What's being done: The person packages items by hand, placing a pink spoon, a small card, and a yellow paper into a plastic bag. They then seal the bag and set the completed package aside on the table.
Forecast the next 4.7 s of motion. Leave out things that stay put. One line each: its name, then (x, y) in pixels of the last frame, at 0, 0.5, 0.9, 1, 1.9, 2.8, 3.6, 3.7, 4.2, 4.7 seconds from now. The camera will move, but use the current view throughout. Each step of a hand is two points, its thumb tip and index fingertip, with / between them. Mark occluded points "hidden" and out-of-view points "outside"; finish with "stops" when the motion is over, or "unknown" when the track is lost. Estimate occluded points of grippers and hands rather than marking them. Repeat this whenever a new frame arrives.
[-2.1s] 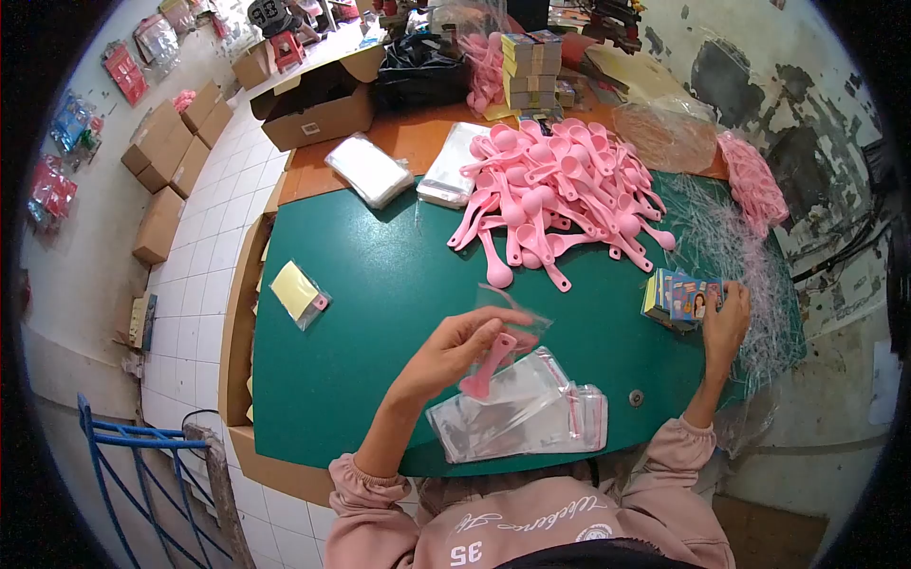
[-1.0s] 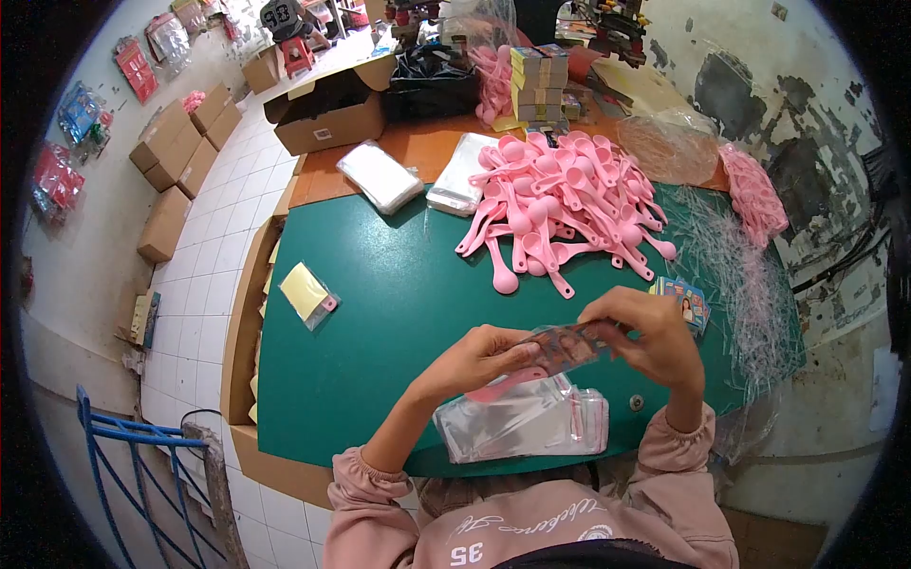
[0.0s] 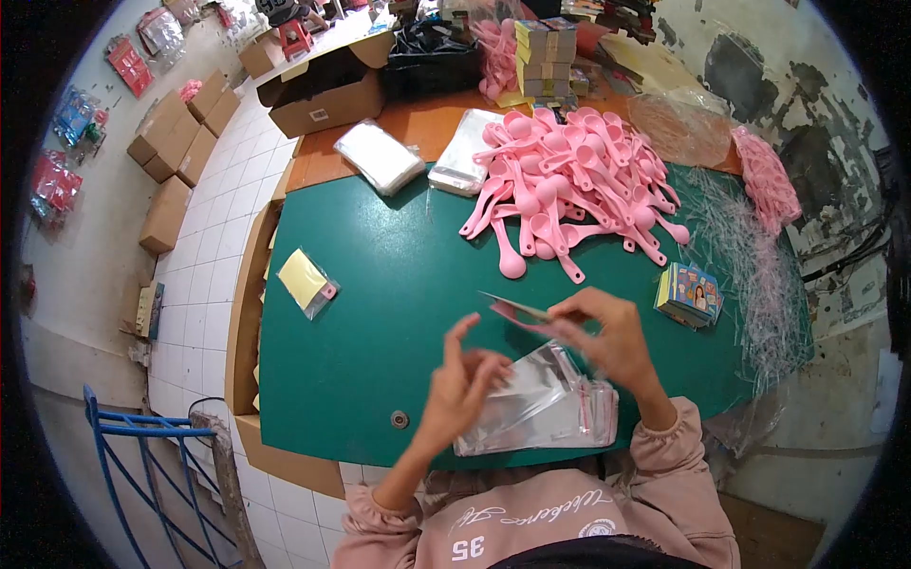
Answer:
clear plastic bag: (530, 316) (496, 362) (493, 366) (492, 367) (497, 372) (503, 386) (489, 390) (443, 363) (338, 286) (338, 286)
pink plastic spoon: (521, 319) (525, 375) (521, 383) (519, 385) (522, 392) (531, 412) (519, 418) (471, 391) (361, 299) (361, 299)
picture card with yellow back: (521, 307) (490, 347) (488, 351) (488, 352) (493, 356) (500, 378) (486, 381) (439, 351) (332, 279) (332, 279)
left hand: (492, 359)/(467, 311) (499, 433)/(478, 391) (494, 430)/(467, 389) (493, 428)/(463, 388) (501, 428)/(513, 421) (501, 438)/(494, 434) (486, 434)/(478, 408) (436, 402)/(423, 367) (516, 370)/(509, 348) (539, 366)/(537, 351)
right hand: (556, 327)/(558, 310) (527, 445)/(525, 429) (522, 446)/(521, 433) (522, 447)/(518, 436) (633, 366)/(636, 320) (541, 421)/(546, 414) (527, 420)/(521, 386) (545, 367)/(547, 333) (591, 289)/(596, 272) (586, 279)/(593, 264)

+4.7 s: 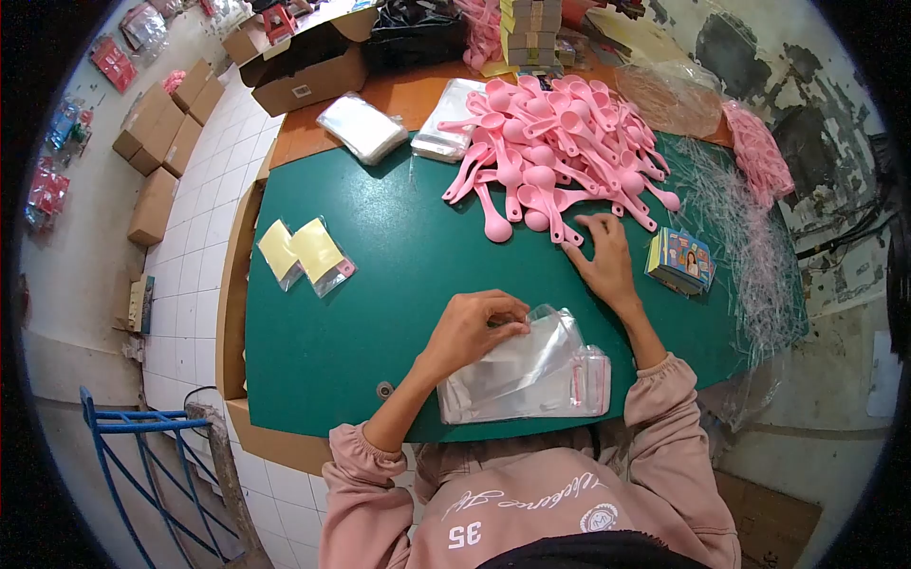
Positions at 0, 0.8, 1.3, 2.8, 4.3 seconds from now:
clear plastic bag: (515, 353) (510, 336) (511, 334) (511, 324) (519, 327)
pink plastic spoon: (555, 215) (597, 284) (561, 301) (536, 305) (497, 334)
picture card with yellow back: hidden (684, 252) (684, 252) (684, 252) (559, 313)
left hand: (527, 331)/(524, 316) (521, 316)/(510, 299) (522, 319)/(528, 292) (511, 314)/(519, 327) (517, 305)/(529, 299)
right hand: (574, 243)/(581, 228) (642, 275)/(645, 258) (604, 283)/(605, 266) (570, 292)/(584, 262) (583, 302)/(588, 283)

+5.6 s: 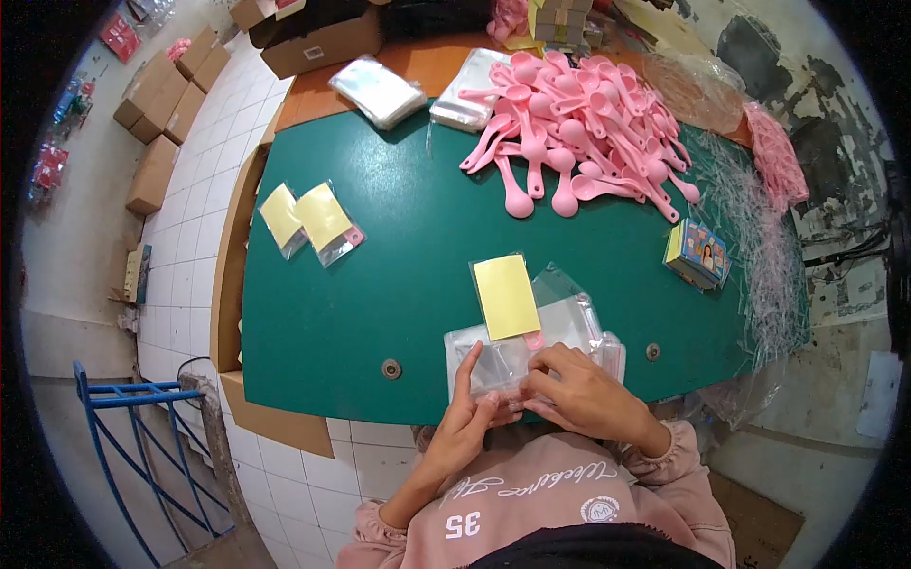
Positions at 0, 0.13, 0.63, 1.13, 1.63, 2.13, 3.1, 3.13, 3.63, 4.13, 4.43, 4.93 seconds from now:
clear plastic bag: (508, 316) (509, 316) (510, 323) (621, 274) (622, 273) (619, 275) (538, 358) (536, 359) (551, 365) (542, 324) (532, 366) (536, 356)
pink plastic spoon: (534, 340) (533, 340) (532, 352) (628, 256) (633, 253) (630, 255) (560, 359) (556, 360) (568, 388) (539, 350) (537, 402) (537, 394)
picture card with yellow back: (507, 296) (506, 297) (507, 306) (607, 283) (608, 281) (605, 282) (530, 367) (526, 370) (547, 368) (535, 305) (530, 352) (536, 341)
left hand: (491, 391)/(472, 347) (493, 393)/(474, 350) (505, 393)/(493, 341) (496, 384)/(510, 378) (557, 386)/(569, 370) (583, 396)/(593, 372) (561, 338)/(555, 326) (556, 336)/(550, 321) (544, 369)/(551, 267) (520, 366)/(513, 359) (525, 422)/(523, 409) (528, 409)/(523, 403)
right hand: (533, 409)/(531, 389) (522, 408)/(527, 389) (517, 414)/(524, 405) (770, 210)/(773, 204) (664, 245)/(666, 226) (667, 235)/(665, 221) (752, 181)/(750, 169) (746, 187)/(748, 172) (575, 367)/(579, 348) (575, 349)/(585, 334) (568, 413)/(567, 399) (568, 396)/(566, 389)

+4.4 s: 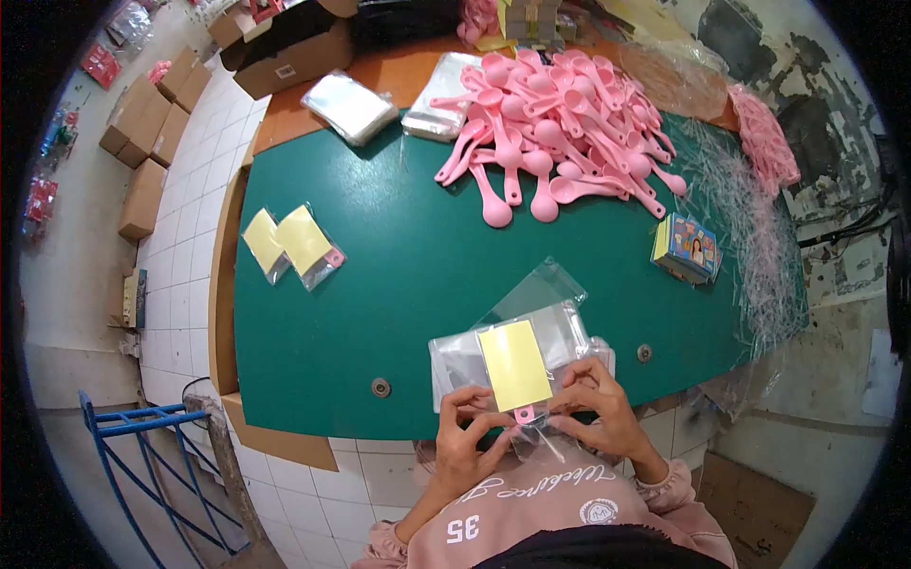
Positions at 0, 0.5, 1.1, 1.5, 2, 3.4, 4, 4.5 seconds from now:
clear plastic bag: (517, 378) (519, 370) (514, 354) (453, 317) (330, 222) stops
pink plastic spoon: (524, 413) (523, 405) (519, 393) (453, 360) hidden hidden hidden hidden
picture card with yellow back: (514, 364) (517, 354) (513, 343) (451, 307) (327, 215) stops
clear plastic bag: (534, 296) (534, 296) (534, 296) (534, 296) (534, 296) (508, 275) (501, 280) (522, 278)
pink plastic spoon: (582, 189) (582, 189) (582, 189) (582, 189) (581, 189) (540, 253) (493, 284) (477, 290)
left hand: (514, 432)/(510, 421) (514, 421)/(509, 415) (499, 397)/(489, 390) (434, 363)/(426, 325) (504, 271)/(483, 247) (521, 253)/(522, 230) (510, 244)/(526, 263) (505, 240)/(522, 251)
right hand: (555, 422)/(554, 409) (554, 406)/(553, 399) (557, 382)/(557, 371) (605, 315)/(601, 293) (593, 206)/(597, 193) (576, 235)/(572, 220) (563, 270)/(540, 248) (680, 235)/(673, 215)

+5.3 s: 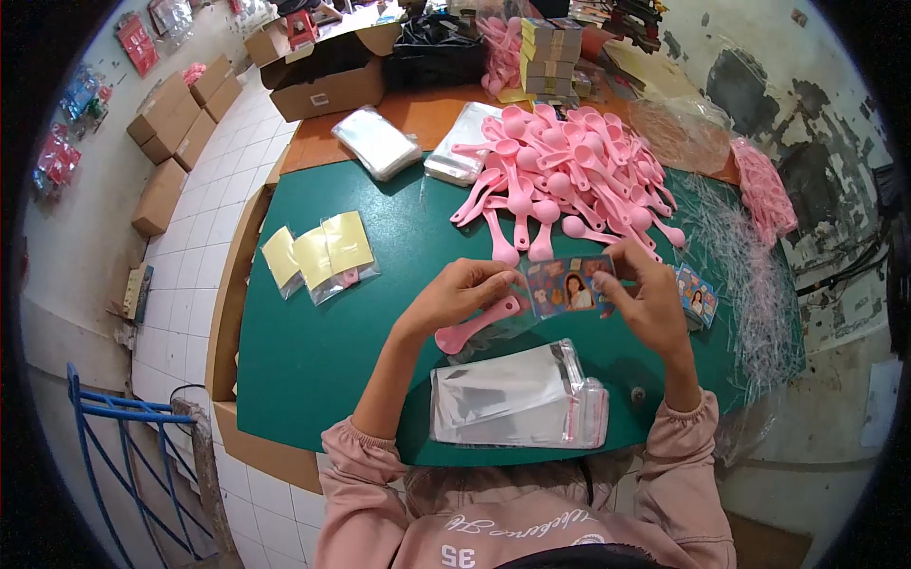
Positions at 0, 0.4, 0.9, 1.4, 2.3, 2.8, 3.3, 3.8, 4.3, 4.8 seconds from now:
clear plastic bag: (498, 313) (503, 328) (529, 321) (545, 313) (524, 347) (522, 345) (521, 328) (522, 339) (518, 334) (532, 329)
pink plastic spoon: (477, 324) (481, 339) (508, 336) (531, 322) (537, 373) (536, 364) (535, 355) (537, 365) (535, 361) (555, 348)
picture card with yellow back: (571, 286) (538, 317) (523, 316) (533, 305) (525, 331) (525, 331) (523, 312) (523, 324) (520, 319) (528, 314)
left hand: (511, 274)/(518, 288) (527, 306)/(535, 301) (500, 321)/(511, 286) (500, 298)/(501, 260) (493, 404)/(488, 363) (504, 384)/(497, 345) (504, 373)/(512, 355) (503, 391)/(515, 370) (503, 380)/(514, 375) (518, 378)/(532, 368)
right hand: (603, 269)/(607, 260) (552, 310)/(565, 297) (551, 315)/(551, 303) (563, 304)/(570, 307) (522, 430)/(526, 410) (518, 417)/(522, 401) (629, 347)/(634, 329) (523, 421)/(525, 403) (582, 405)/(591, 392) (571, 378)/(576, 333)

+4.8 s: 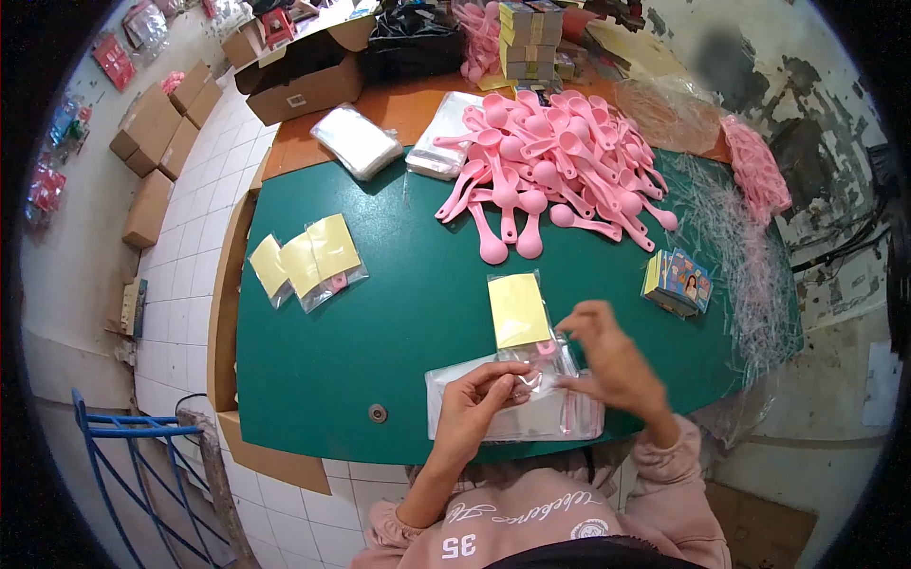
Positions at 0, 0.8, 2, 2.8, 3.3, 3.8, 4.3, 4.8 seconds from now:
clear plastic bag: (302, 272) (302, 272) (276, 255) hidden hidden hidden hidden hidden
picture card with yellow back: (299, 265) (299, 265) (273, 247) hidden hidden hidden hidden hidden
clear plastic bag: (336, 250) (336, 250) (299, 242) hidden hidden hidden hidden hidden
picture card with yellow back: (333, 245) (333, 245) (296, 236) hidden hidden hidden hidden hidden
clear plastic bag: (522, 327) (516, 327) (291, 245) hidden hidden hidden hidden hidden
pink plastic spoon: (545, 347) (540, 361) (317, 265) hidden hidden hidden hidden hidden
picture card with yellow back: (518, 310) (515, 317) (290, 237) hidden hidden hidden hidden hidden
pink plastic spoon: (584, 223) (584, 223) (590, 239) (585, 234) (583, 240) (584, 288) (571, 288) (560, 293)
clear plastic bag: hidden hidden (509, 379) (509, 379) (509, 379) (506, 357) (498, 334) (498, 340)
left hand: (510, 376)/(525, 366) (512, 366)/(500, 367) (311, 272)/(294, 259) (221, 223)/(196, 214) (528, 351)/(526, 324) (516, 333)/(512, 319) (504, 311)/(499, 300) (516, 321)/(517, 298)
right hand: (565, 372)/(567, 328) (546, 348)/(549, 350) (607, 254)/(603, 238) (605, 258)/(595, 233) (612, 248)/(606, 231) (609, 259)/(611, 245) (593, 271)/(598, 258) (586, 275)/(603, 255)

